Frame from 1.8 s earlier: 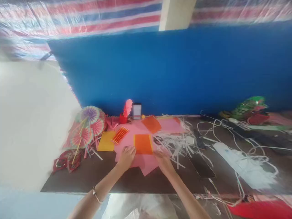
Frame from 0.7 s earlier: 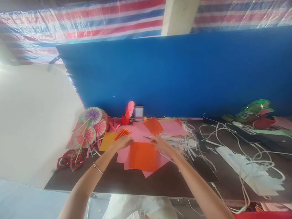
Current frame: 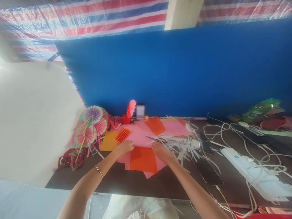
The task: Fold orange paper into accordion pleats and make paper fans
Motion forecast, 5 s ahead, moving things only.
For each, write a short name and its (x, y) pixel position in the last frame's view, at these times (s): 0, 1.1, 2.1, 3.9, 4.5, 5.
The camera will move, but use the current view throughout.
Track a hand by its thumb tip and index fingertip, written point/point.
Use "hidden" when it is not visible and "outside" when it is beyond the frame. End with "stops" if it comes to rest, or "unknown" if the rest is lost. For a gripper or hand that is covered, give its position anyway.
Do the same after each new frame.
orange paper sheet with yellow edges: (143, 159) (143, 160) (145, 158) (143, 148) stops
left hand: (131, 147)/(132, 148) (131, 152)/(131, 154) (142, 147)/(141, 149) (134, 156)/(138, 156) (133, 153)/(133, 152) unknown
right hand: (154, 148)/(152, 150) (151, 147)/(151, 148) (156, 147)/(154, 149) (148, 157)/(147, 158) (151, 154)/(155, 157) (151, 156)/(155, 156)

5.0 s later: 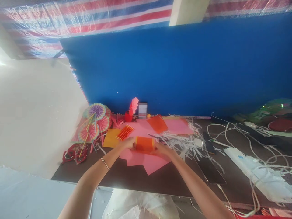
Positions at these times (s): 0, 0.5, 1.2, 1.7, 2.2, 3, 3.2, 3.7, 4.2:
orange paper sheet with yellow edges: (145, 145) (145, 145) (145, 145) (145, 144) (145, 145) (146, 144) (146, 153) (143, 153) (143, 155)
right hand: (152, 153)/(157, 153) (153, 153)/(156, 153) (152, 153)/(156, 154) (144, 155)/(144, 149) (154, 163)/(153, 154) unknown

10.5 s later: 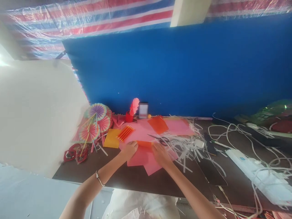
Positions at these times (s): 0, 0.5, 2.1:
orange paper sheet with yellow edges: (145, 145) (147, 153) (147, 154)
left hand: (134, 148)/(137, 147) (137, 145)/(139, 147) (135, 153)/(136, 153)

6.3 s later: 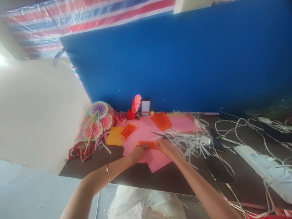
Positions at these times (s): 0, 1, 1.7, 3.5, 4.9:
left hand: (143, 151)/(150, 148) (148, 158)/(146, 146) (141, 148)/(145, 145) unknown
right hand: (158, 144)/(158, 148) (151, 156)/(151, 148) (156, 150)/(152, 148) (161, 147)/(158, 150) (157, 148)/(157, 149)

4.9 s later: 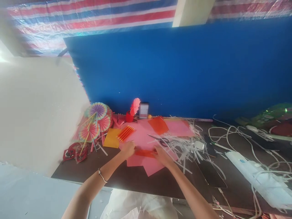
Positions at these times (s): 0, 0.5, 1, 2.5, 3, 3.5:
left hand: (137, 149)/(135, 150) (140, 150)/(143, 151) (147, 154)/(147, 153) (135, 152)/(138, 152) stops

